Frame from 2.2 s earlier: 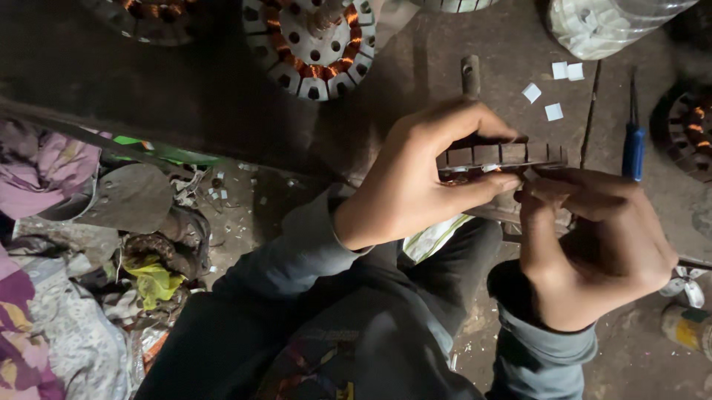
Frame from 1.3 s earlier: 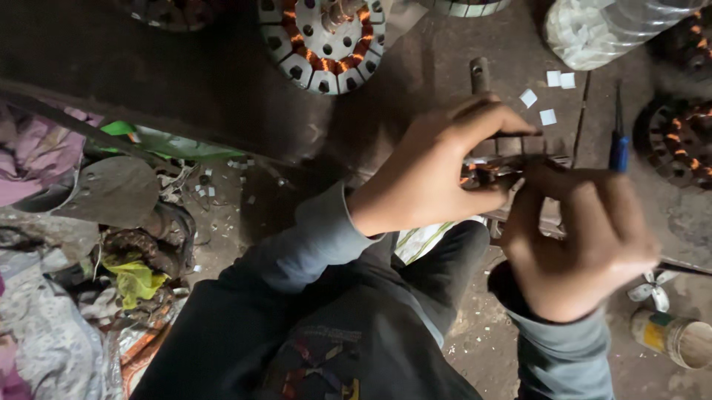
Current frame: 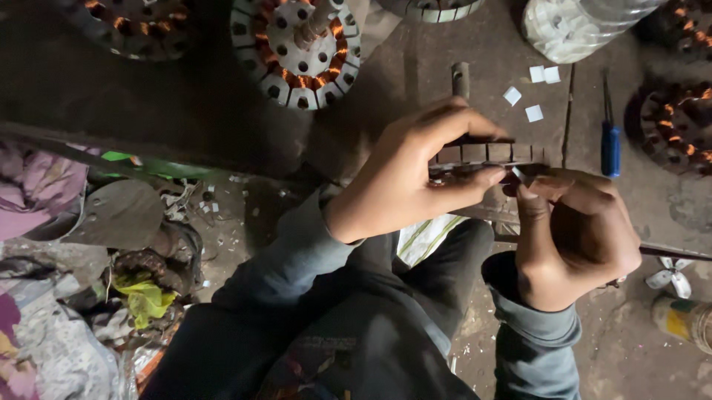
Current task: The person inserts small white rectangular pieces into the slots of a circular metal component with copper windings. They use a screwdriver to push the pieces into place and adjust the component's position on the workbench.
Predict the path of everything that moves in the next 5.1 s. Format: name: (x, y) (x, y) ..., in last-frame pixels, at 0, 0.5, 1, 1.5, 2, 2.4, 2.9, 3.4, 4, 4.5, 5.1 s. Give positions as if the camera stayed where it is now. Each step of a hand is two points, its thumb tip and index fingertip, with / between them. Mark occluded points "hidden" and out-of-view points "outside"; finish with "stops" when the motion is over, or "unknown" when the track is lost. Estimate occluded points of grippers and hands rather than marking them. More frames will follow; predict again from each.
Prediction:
round metal stator with copper windings: (489, 158) (490, 157) (491, 160) (498, 164) (499, 166) (498, 162) (497, 159) (491, 163) (502, 159) (509, 159) (502, 163)
left hand: (497, 178)/(495, 144) (498, 182)/(493, 144) (492, 181)/(495, 144) (506, 186)/(501, 150) (507, 187)/(502, 151) (508, 188)/(502, 148) (486, 191)/(505, 138) (501, 185)/(496, 147) (495, 186)/(512, 144) (504, 175)/(519, 137) (502, 179)/(521, 143)
right hand: (530, 180)/(545, 186) (538, 195)/(525, 185) (545, 200)/(527, 185) (544, 188)/(549, 200) (538, 187)/(545, 200) (536, 201)/(532, 187) (531, 197)/(522, 171) (538, 192)/(534, 182) (539, 198)/(526, 174) (530, 225)/(545, 177) (534, 225)/(551, 188)

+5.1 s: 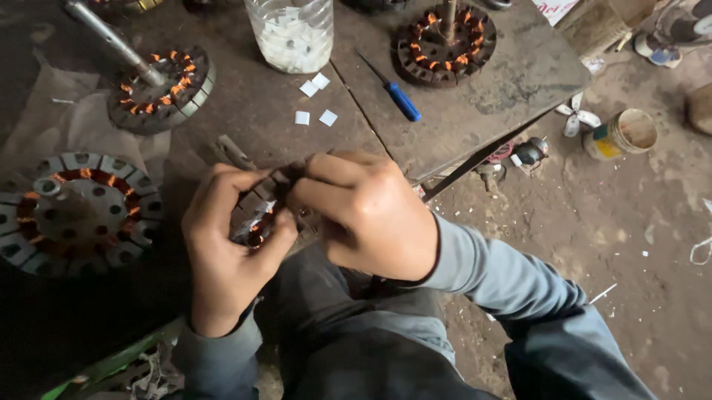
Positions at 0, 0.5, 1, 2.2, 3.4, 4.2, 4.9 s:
round metal stator with copper windings: (270, 202) (271, 202) (277, 232) (255, 235) outside outside outside
left hand: (286, 209)/(267, 180) (281, 222)/(269, 185) (291, 243)/(253, 220) (283, 259)/(231, 222) (25, 274)/(22, 274) outside outside
right hand: (329, 226)/(301, 201) (311, 237)/(288, 199) (299, 255)/(313, 176) (321, 214)/(289, 173) outside outside (429, 158)/(420, 171)

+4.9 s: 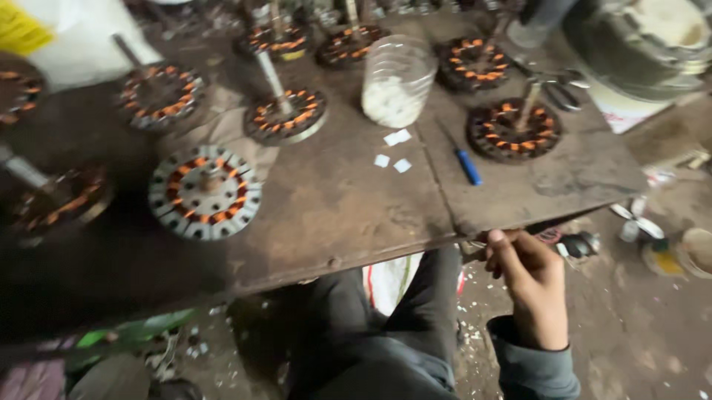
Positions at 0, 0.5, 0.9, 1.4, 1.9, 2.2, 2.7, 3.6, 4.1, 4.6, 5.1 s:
round metal stator with copper windings: (11, 91) (206, 145) (341, 233) (328, 230) (329, 223) (328, 221) (332, 223) (326, 223) (323, 226) (330, 225) (354, 235)
blue-handled screwdriver: (461, 152) (461, 152) (461, 152) (461, 152) (461, 152) (461, 152) (433, 152) (391, 151) (417, 164) (438, 175) (455, 184)
left hand: (104, 117)/(84, 86) (206, 155)/(180, 124) (326, 242)/(311, 215) (318, 233)/(299, 203) (314, 224)/(309, 205) (309, 227)/(307, 209) (317, 225)/(335, 202) (311, 224)/(300, 210) (311, 223)/(308, 214) (312, 225)/(311, 213) (359, 188)/(354, 178)
right hand: (499, 236)/(487, 245) (488, 233)/(483, 228) (371, 226)/(378, 191) (354, 221)/(362, 208) (356, 214)/(367, 206) (444, 195)/(454, 183) unknown

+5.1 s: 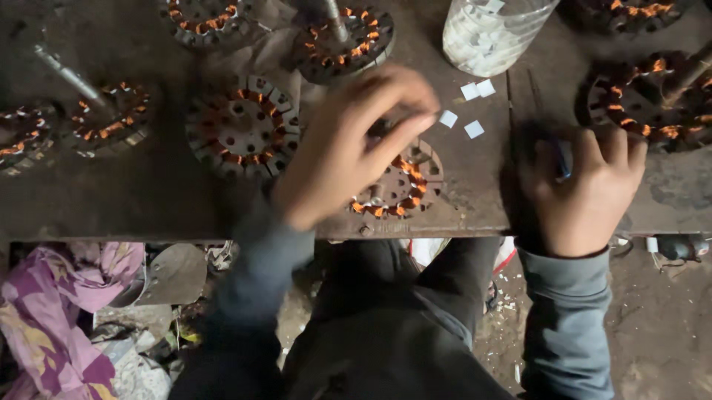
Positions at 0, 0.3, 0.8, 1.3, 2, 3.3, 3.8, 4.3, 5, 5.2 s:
round metal stator with copper windings: (389, 180) (389, 180) (389, 180) (389, 180) (364, 184) (379, 183) (379, 180) (373, 184) (362, 189) (364, 186)
blue-handled screwdriver: (553, 139) (546, 111) stops
small white rectangular piece: (474, 129) (482, 118) (498, 94) (520, 63) (427, 157) (409, 197) (407, 188) hidden hidden hidden
left hand: (428, 126)/(424, 113) (486, 119)/(497, 112) (495, 89)/(503, 89) (519, 72)/(537, 41) (376, 175)/(350, 150) (371, 198)/(376, 188) (373, 202)/(380, 192) (371, 206)/(362, 194) (376, 199)/(355, 172) (375, 195)/(359, 171)
right hand: (551, 151)/(563, 146) (564, 187)/(572, 179) (543, 175)/(555, 181) (525, 100)/(540, 93) (419, 176)/(431, 170) (404, 202)/(409, 202) (405, 206)/(400, 201) (403, 205)/(389, 194) (417, 209)/(395, 192) (411, 203)/(398, 191)

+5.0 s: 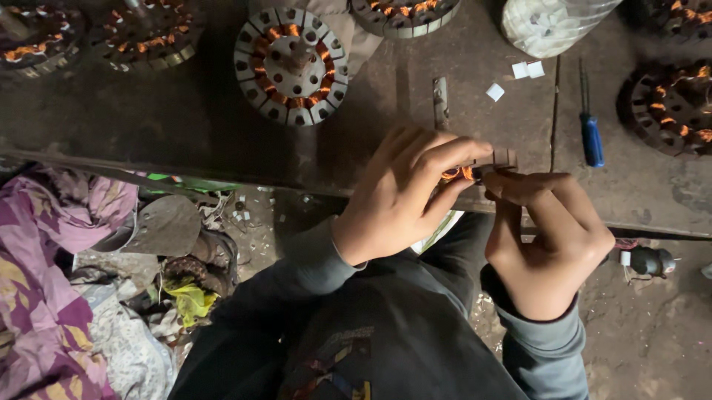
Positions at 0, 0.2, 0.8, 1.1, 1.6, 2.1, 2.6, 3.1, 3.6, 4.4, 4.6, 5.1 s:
round metal stator with copper windings: (463, 164) (466, 161) (472, 167) (468, 187) (457, 214) (465, 209) (492, 157) (492, 168) (492, 169) (488, 171) (486, 169) (490, 161)
small white rectangular piece: (495, 92) (495, 92) (495, 92) (495, 92) (495, 92) (495, 92) (495, 123) (494, 158) (494, 198) (491, 197) (488, 194) (503, 181)
left hand: (467, 178)/(472, 143) (467, 173)/(477, 143) (482, 193)/(471, 135) (477, 212)/(473, 157) (461, 227)/(463, 189) (470, 220)/(472, 174) (501, 176)/(504, 126) (487, 188)/(492, 167) (481, 184)/(487, 170) (477, 188)/(483, 176) (478, 190)/(481, 177) (478, 183)/(490, 172)
right hand: (513, 196)/(500, 174) (508, 189)/(502, 173) (508, 196)/(502, 181) (499, 204)/(543, 167) (458, 230)/(491, 189) (467, 223)/(499, 177) (519, 109)/(512, 73) (590, 172)/(610, 167) (523, 205)/(538, 194) (520, 192)/(526, 189) (517, 194)/(521, 191) (512, 195)/(515, 177)

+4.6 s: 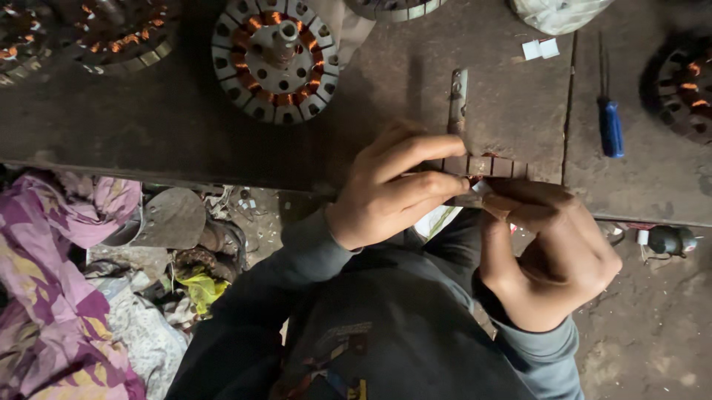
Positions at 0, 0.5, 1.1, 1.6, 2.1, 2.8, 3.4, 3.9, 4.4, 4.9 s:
round metal stator with copper windings: (467, 170) (471, 161) (471, 158) (468, 168) (476, 178) (456, 214) (478, 173) (477, 163) (474, 165) (481, 180)
blue-handled screwdriver: (607, 106) (607, 106) (607, 106) (607, 106) (607, 106) (607, 106) (607, 106) (607, 106) (607, 106) (673, 145)
left hand: (458, 194)/(458, 182) (457, 188)/(468, 176) (466, 188)/(471, 156) (476, 187)/(490, 132) (480, 208)/(479, 122) (441, 232)/(447, 200) (465, 184)/(452, 143) (459, 177)/(463, 166) (459, 169)/(442, 154) (490, 198)/(486, 147)
right hand: (497, 202)/(500, 199) (492, 201)/(494, 183) (496, 182)/(497, 180) (516, 203)/(507, 174) (497, 212)/(557, 152) (454, 239)/(514, 212) (502, 195)/(567, 165) (484, 180)/(503, 179) (536, 175)/(567, 168) (654, 173)/(678, 162)

